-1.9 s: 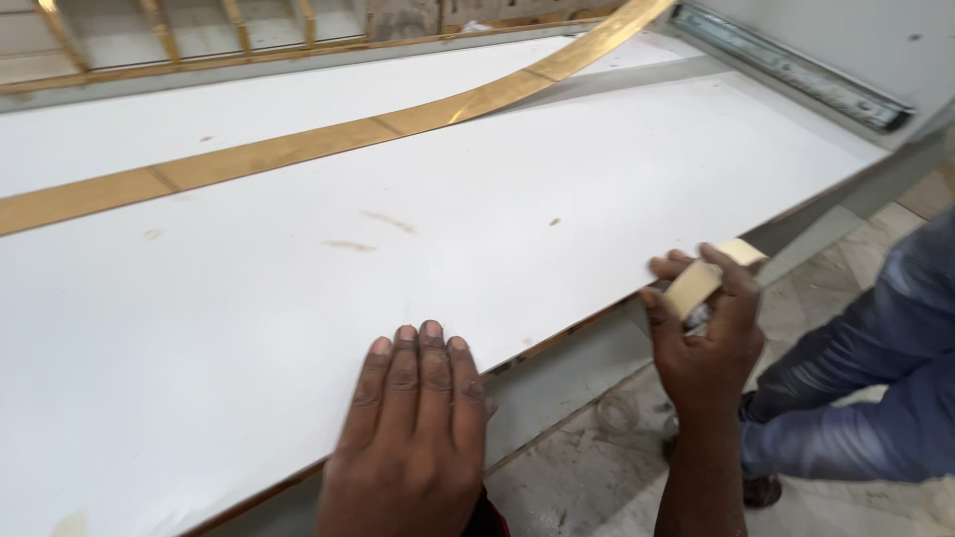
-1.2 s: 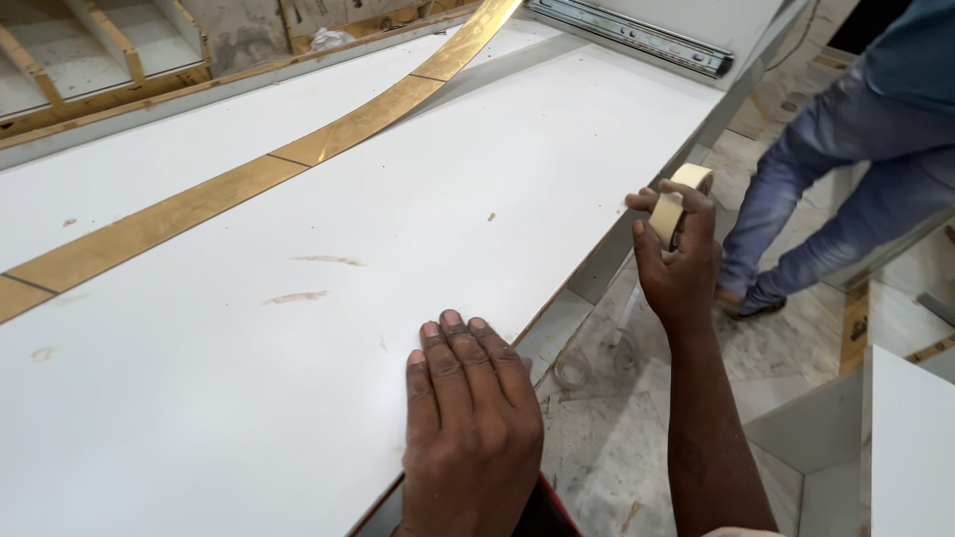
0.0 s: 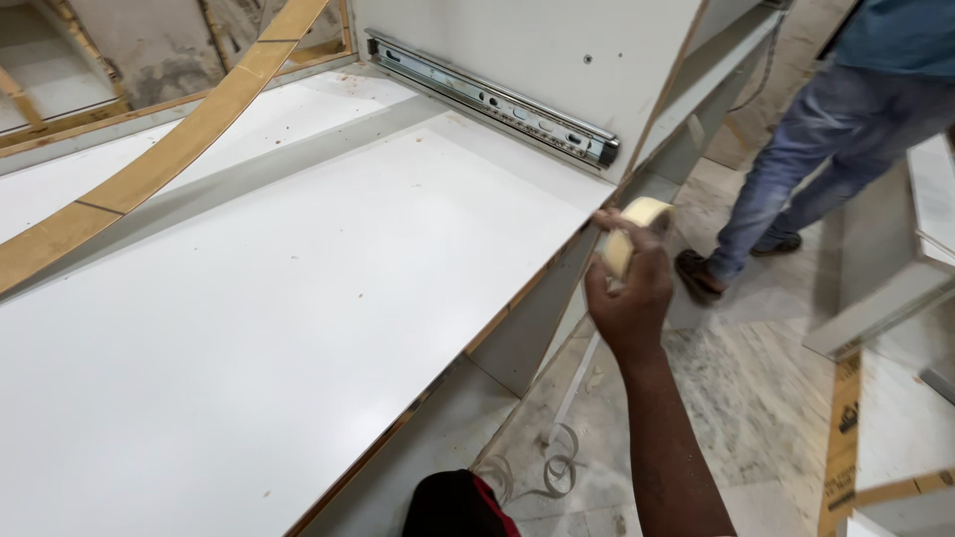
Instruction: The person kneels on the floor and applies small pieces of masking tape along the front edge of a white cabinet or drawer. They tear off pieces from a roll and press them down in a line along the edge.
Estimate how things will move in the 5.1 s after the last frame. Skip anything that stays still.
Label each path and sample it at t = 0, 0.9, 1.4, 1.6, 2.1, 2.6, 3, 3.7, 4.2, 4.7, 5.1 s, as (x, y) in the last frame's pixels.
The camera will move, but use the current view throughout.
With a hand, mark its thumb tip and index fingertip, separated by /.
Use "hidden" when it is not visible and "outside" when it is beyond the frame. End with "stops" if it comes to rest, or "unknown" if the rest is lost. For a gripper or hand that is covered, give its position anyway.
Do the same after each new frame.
roll of cream masking tape: (634, 234) (633, 378) (546, 435) (523, 461) (450, 467) (461, 446) (458, 447) outside outside outside outside
right hand: (600, 256)/(621, 227) (594, 411)/(580, 389) (531, 481)/(539, 417) (458, 499)/(487, 450) (377, 495)/(399, 482) (383, 467)/(399, 469) (384, 481)/(408, 467) outside/(320, 522) (353, 508)/(313, 497) outside outside

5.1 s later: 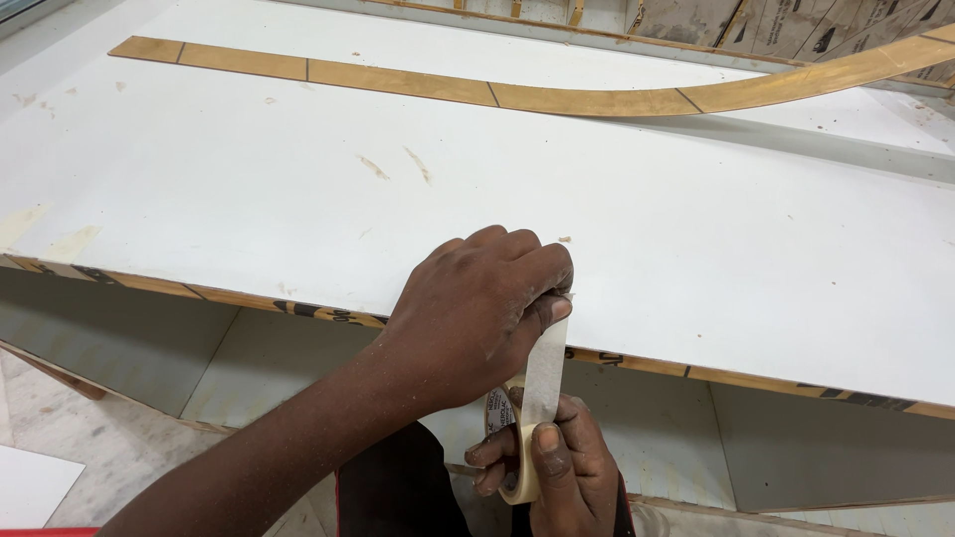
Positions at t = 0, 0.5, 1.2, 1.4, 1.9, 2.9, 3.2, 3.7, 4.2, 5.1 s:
roll of cream masking tape: (518, 450) (514, 446) (518, 453) (520, 458) (520, 447) (521, 412) hidden hidden hidden (488, 426)
left hand: (558, 309)/(544, 305) (562, 320)/(545, 251) (520, 354)/(553, 311) (531, 342)/(550, 302) (531, 353)/(550, 310) (529, 346)/(545, 312) (540, 353)/(546, 314) (540, 331)/(540, 310) (541, 315)/(541, 304) (492, 375)/(478, 310)
right hand: (551, 421)/(517, 406) (551, 419)/(514, 410) (548, 422)/(519, 405) (557, 419)/(521, 400) (554, 407)/(515, 402) (536, 385)/(522, 391) (536, 377)/(526, 376) (542, 342)/(554, 323) (545, 309)/(547, 294) (486, 422)/(474, 386)

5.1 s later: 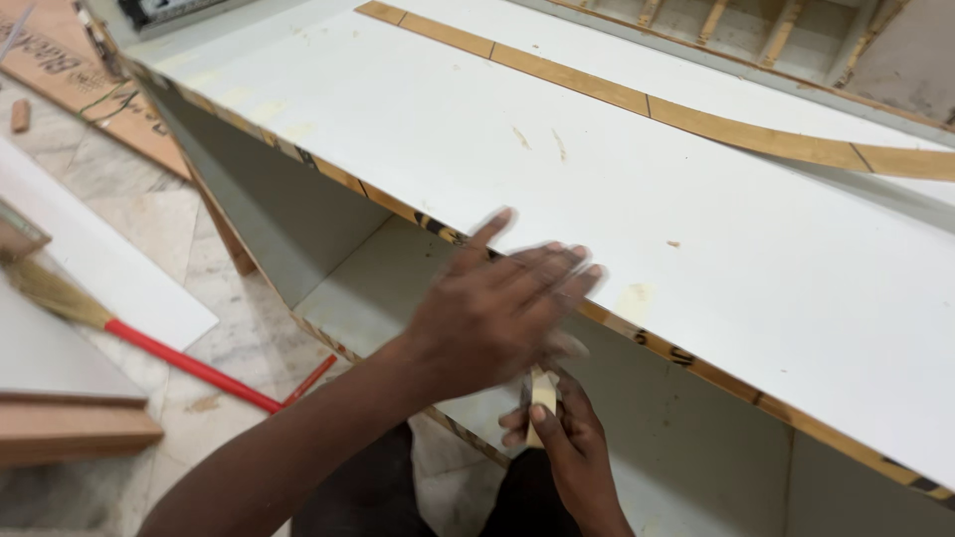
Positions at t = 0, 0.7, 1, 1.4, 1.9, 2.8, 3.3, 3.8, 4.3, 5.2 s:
roll of cream masking tape: (540, 406) (511, 396) (488, 375) (525, 378) (536, 366) (565, 341) hidden hidden hidden (473, 362)
left hand: (573, 340)/(582, 277) (446, 256)/(447, 222) (479, 378)/(480, 358) (553, 311)/(554, 303) (606, 293)/(585, 283) (601, 293)/(599, 223) (576, 298)/(594, 279) (576, 289)/(585, 277) (588, 277)/(587, 264) (525, 265)/(512, 256)
right hand: (541, 400)/(539, 367) (501, 412)/(534, 369) (472, 405)/(530, 357) (541, 386)/(599, 361) (568, 367)/(588, 347) (589, 330)/(581, 319) (585, 333)/(593, 322) (605, 338)/(623, 326) (565, 325)/(575, 302) (508, 362)/(520, 337)

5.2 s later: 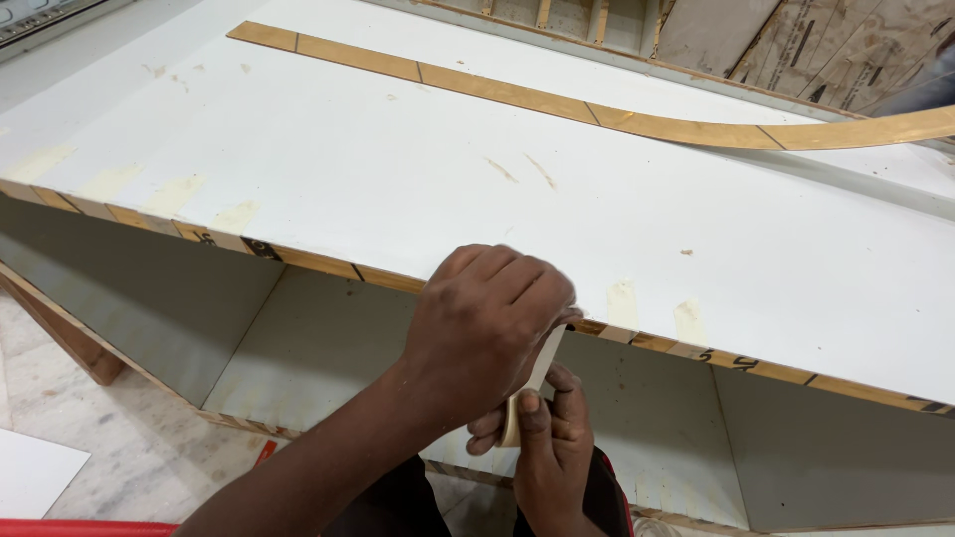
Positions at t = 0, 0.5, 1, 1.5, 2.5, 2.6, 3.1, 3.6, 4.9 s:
roll of cream masking tape: (518, 413) (521, 394) hidden hidden hidden hidden (464, 388) (460, 400) (486, 340)
left hand: (566, 306)/(552, 300) (593, 282)/(562, 281) (575, 287)/(562, 273) (584, 281)/(559, 256) (572, 302)/(554, 268) (568, 286)/(558, 267) (481, 398)/(465, 337) (491, 320)/(473, 311) (516, 288)/(524, 203)
right hand: (537, 396)/(533, 365) (545, 371)/(530, 369) (550, 355)/(533, 354) (552, 331)/(555, 317) (510, 305)/(526, 266) (501, 312)/(516, 273) (476, 433)/(488, 386) (483, 393)/(503, 355) (506, 321)/(515, 303)

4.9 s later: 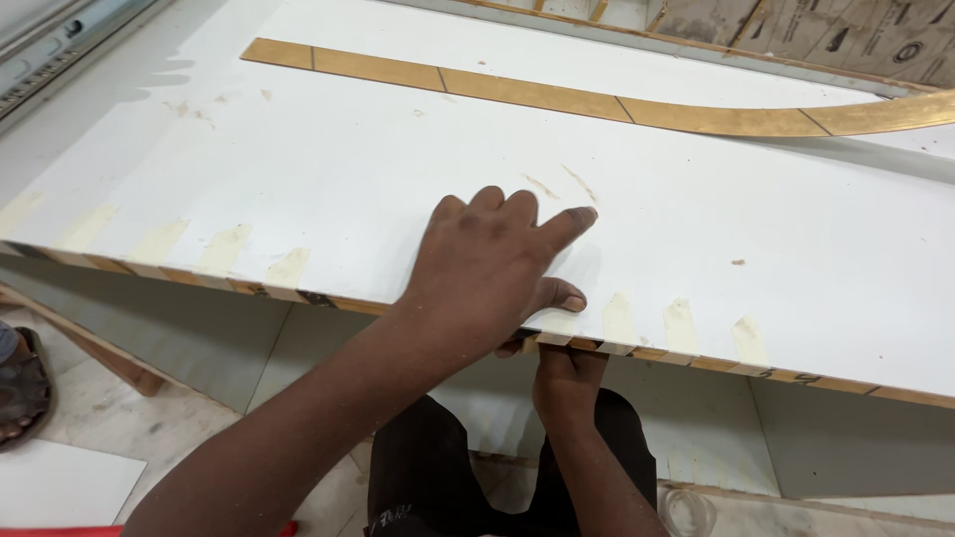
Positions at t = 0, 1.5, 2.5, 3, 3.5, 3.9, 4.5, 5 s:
roll of cream masking tape: (530, 343) (476, 382) (468, 381) (477, 378) (477, 372) (496, 344) hidden hidden
left hand: (574, 306)/(575, 215) (510, 389)/(489, 333) (517, 290)/(483, 281) (526, 293)/(495, 274) (527, 290)/(495, 276) (527, 298)/(508, 270) (504, 332)/(504, 281) (507, 297)/(502, 282)
right hand: (549, 324)/(557, 305) (483, 411)/(491, 358) (488, 366)/(496, 324) (495, 350)/(485, 337) (497, 343)/(487, 345) (512, 322)/(510, 340) (511, 310)/(523, 288) (509, 301)/(511, 279)

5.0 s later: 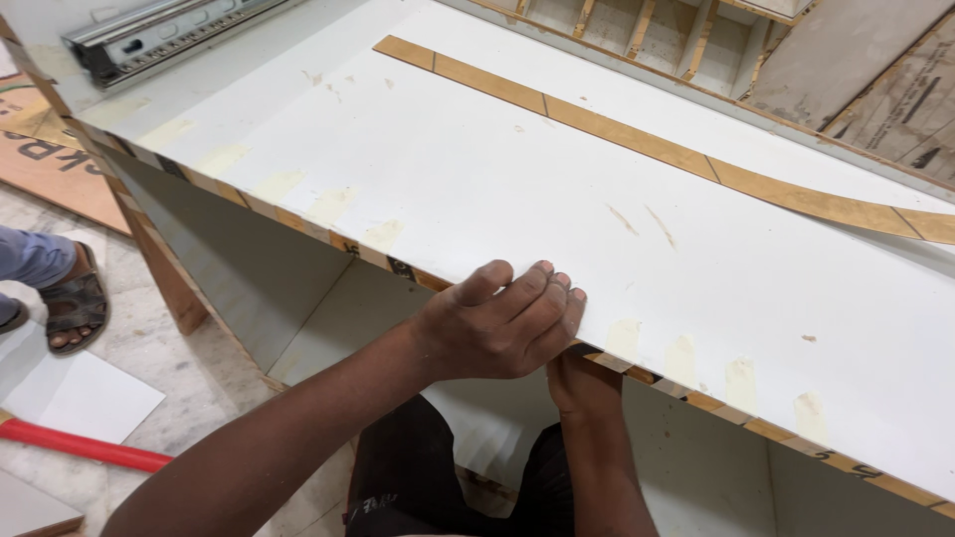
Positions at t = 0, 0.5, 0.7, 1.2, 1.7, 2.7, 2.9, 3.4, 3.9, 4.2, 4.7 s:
roll of cream masking tape: hidden (456, 404) (456, 414) (500, 408) (488, 425) (474, 381) (485, 388) (474, 363) (471, 358) (476, 352) (485, 338)
left hand: (569, 314)/(566, 299) (540, 334)/(535, 280) (447, 279)/(443, 249) (434, 269)/(430, 249) (518, 314)/(506, 273) (480, 375)/(466, 370) (498, 327)/(489, 323) (522, 274)/(515, 266) (520, 270)/(515, 262) (523, 265)/(515, 258) (522, 281)/(508, 257)
right hand: (551, 324)/(557, 303) (448, 381)/(439, 359) (455, 408)/(446, 390) (496, 402)/(484, 382) (482, 421)/(472, 393) (474, 408)/(519, 333) (491, 388)/(511, 336) (493, 338)/(485, 330) (489, 332)/(481, 329) (495, 323)/(485, 336) (496, 315)/(478, 318)

